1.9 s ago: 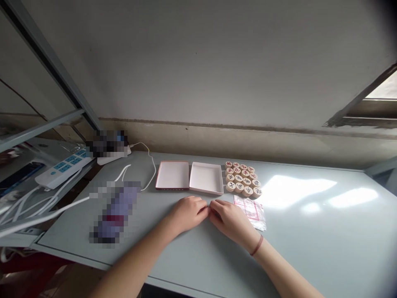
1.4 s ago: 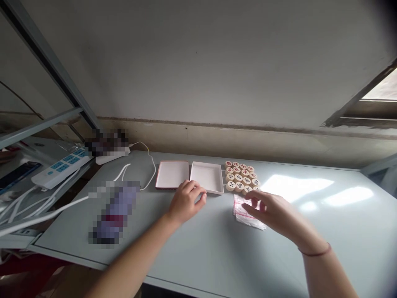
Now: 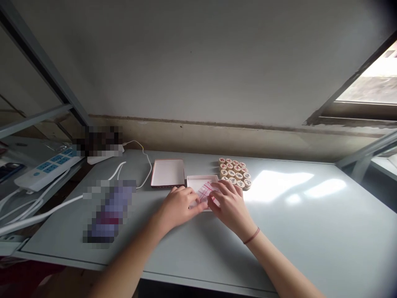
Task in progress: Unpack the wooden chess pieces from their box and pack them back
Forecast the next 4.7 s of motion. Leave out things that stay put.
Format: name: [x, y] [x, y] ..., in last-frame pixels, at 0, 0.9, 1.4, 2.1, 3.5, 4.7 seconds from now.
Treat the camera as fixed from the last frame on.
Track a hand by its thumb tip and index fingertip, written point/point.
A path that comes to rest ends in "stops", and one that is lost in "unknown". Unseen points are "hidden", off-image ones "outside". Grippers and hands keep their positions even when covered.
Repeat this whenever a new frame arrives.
white open box base: [202, 190] [203, 192] [206, 199] [207, 201] [206, 207] [207, 208]
folded red-lined chessboard sheet: [204, 195] [203, 193] [207, 204] stops
stacked pair of wooden chess pieces: [222, 161] [222, 161] [222, 161] [204, 166] [192, 187] hidden
stacked pair of wooden chess pieces: [229, 161] [229, 161] [229, 161] [229, 161] [229, 161] [225, 151]
left hand: [203, 204]/[199, 206] [191, 177]/[191, 180] [191, 180]/[194, 180] [198, 182]/[194, 169] [193, 194]/[196, 180] [200, 192]/[199, 177]
right hand: [211, 195]/[210, 200] [203, 206]/[201, 199] [217, 171]/[215, 168] [200, 166]/[200, 162] [198, 190]/[194, 190] [224, 156]/[224, 152]

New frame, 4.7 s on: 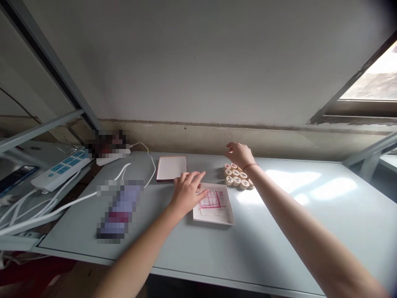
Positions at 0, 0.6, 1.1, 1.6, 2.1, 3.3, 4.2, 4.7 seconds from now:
stacked pair of wooden chess pieces: [230, 151] [212, 180] [213, 185] [203, 187] stops
stacked pair of wooden chess pieces: [241, 163] [241, 163] [241, 163] [241, 163] [241, 163] [221, 179] [214, 189] [212, 188]
left hand: [206, 192]/[205, 177] [208, 186]/[212, 177] [209, 188]/[206, 191] [202, 194]/[205, 182] [206, 192]/[205, 183] [223, 185]/[225, 177] [209, 193]/[212, 185] [213, 195]/[214, 185]
right hand: [228, 156]/[228, 152] [215, 179]/[215, 178] [222, 176]/[221, 176] [209, 192]/[205, 193] [220, 176]/[219, 173] [225, 178]/[223, 177] [217, 193]/[213, 192] [234, 171]/[234, 172]

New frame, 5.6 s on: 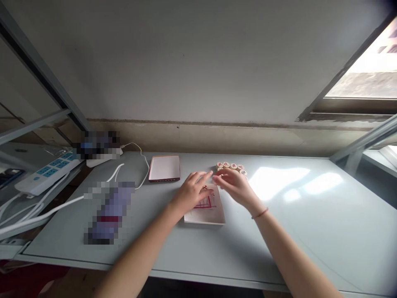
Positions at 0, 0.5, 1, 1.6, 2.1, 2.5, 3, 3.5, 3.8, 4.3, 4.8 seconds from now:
stacked pair of wooden chess pieces: [214, 176] [215, 182] [215, 187] stops
stacked pair of wooden chess pieces: [220, 165] [220, 165] [220, 165] [220, 165] [216, 165] [217, 166] [201, 178] [203, 188] [196, 193] [190, 194] [190, 191]
left hand: [213, 192]/[215, 173] [209, 188]/[210, 188] [213, 193]/[210, 192] [192, 191]/[188, 188] [194, 191]/[187, 191] [193, 188]/[192, 188] [200, 184]/[205, 173] [191, 200]/[192, 201] [188, 196]/[187, 197] [184, 200]/[178, 208] [187, 195]/[182, 203]
right hand: [216, 173]/[218, 174] [221, 174]/[222, 177] [217, 186]/[215, 181] [213, 189]/[215, 192] [216, 166]/[215, 164] [217, 165]/[216, 166] [200, 181]/[199, 179] [210, 176]/[208, 175] [202, 194]/[196, 189] [198, 199]/[193, 199] [209, 175]/[208, 173]

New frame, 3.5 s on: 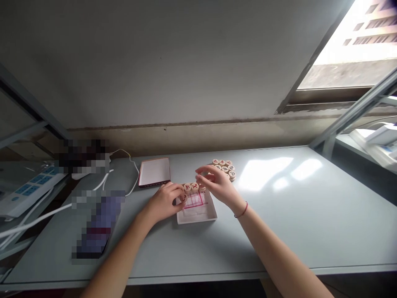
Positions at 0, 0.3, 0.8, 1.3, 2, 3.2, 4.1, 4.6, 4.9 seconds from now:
white open box base: [196, 206] [196, 206] [192, 205] [194, 202] [192, 188] stops
stacked pair of wooden chess pieces: [179, 187] [179, 187] [179, 187] [179, 187] [180, 173] hidden hidden hidden hidden
stacked pair of wooden chess pieces: [187, 187] [187, 187] [187, 187] [187, 187] [186, 173] stops
stacked pair of wooden chess pieces: [194, 186] [194, 186] [194, 186] [194, 186] [193, 173] stops
stacked pair of wooden chess pieces: [202, 186] [202, 186] [202, 186] [202, 186] [200, 172] hidden [199, 171] stops
stacked pair of wooden chess pieces: [192, 188] [186, 194] [181, 195] [180, 192] [180, 179] hidden hidden hidden hidden
stacked pair of wooden chess pieces: [215, 161] [215, 161] [215, 161] [215, 161] [213, 160] [189, 181] stops
left hand: [181, 201]/[182, 202] [178, 198]/[177, 199] [175, 202]/[169, 211] [178, 197]/[173, 206] [180, 178]/[177, 179] [185, 185]/[184, 178] [184, 185]/[185, 181] [188, 187]/[189, 189] [189, 187]/[192, 182]
right hand: [197, 176]/[196, 175] [190, 194]/[185, 190] [189, 200]/[184, 200] [197, 175]/[197, 173] [206, 159]/[208, 156] [195, 184]/[189, 181] [212, 161]/[211, 160] [220, 166]/[219, 162] [217, 160]/[217, 158]

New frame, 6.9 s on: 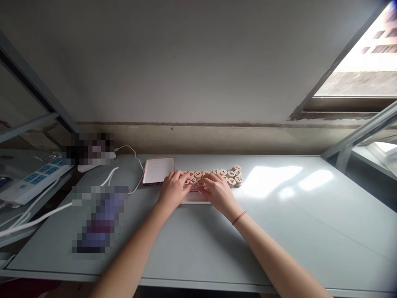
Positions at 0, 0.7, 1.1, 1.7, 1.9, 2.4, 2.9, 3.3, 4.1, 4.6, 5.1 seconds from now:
stacked pair of wooden chess pieces: [237, 168] [237, 167] [236, 166] [210, 182] [212, 181] [213, 180] [206, 181] stops
stacked pair of wooden chess pieces: [216, 172] [216, 172] [216, 172] hidden hidden hidden hidden hidden [191, 185] [194, 187] [188, 187]
left hand: [188, 184]/[189, 181] [185, 184]/[191, 182] [189, 184]/[193, 175] [206, 188]/[211, 178] [203, 186]/[208, 185] [208, 185]/[207, 185] [188, 184]/[191, 184] [180, 183]/[184, 184] [191, 192]/[193, 176] [185, 193]/[188, 193] [183, 192]/[188, 192]
right hand: [202, 186]/[199, 186] [230, 161]/[230, 163] [232, 169]/[235, 171] [212, 185]/[212, 180] [221, 176]/[220, 175] [219, 181]/[216, 178] [209, 183]/[207, 186] [216, 170]/[216, 166] [193, 184]/[191, 179] [200, 180]/[200, 180] [195, 191]/[188, 186]

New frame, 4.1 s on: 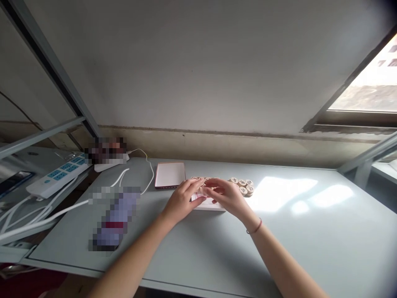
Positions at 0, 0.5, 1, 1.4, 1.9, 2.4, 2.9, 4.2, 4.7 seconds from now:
stacked pair of wooden chess pieces: [204, 190] [206, 192] [201, 192] [198, 194] [197, 194] [195, 195] hidden [196, 193] [196, 193]
stacked pair of wooden chess pieces: [234, 180] [234, 180] [234, 180] [234, 180] [234, 180] [234, 178] [208, 189] [204, 193] [204, 194]
left hand: [204, 196]/[206, 181] [196, 197]/[200, 198] [195, 196]/[200, 197] [192, 191]/[197, 191] [196, 192]/[199, 189] [198, 195]/[201, 194] [206, 198]/[208, 185] [197, 197]/[197, 193] [197, 196]/[199, 193]
right hand: [207, 188]/[203, 184] [214, 185]/[212, 185] [208, 196]/[201, 190] [205, 197]/[200, 199] [206, 195]/[200, 190] [231, 180]/[232, 178] [212, 189]/[210, 184] [209, 196]/[206, 198] [208, 196]/[205, 198]

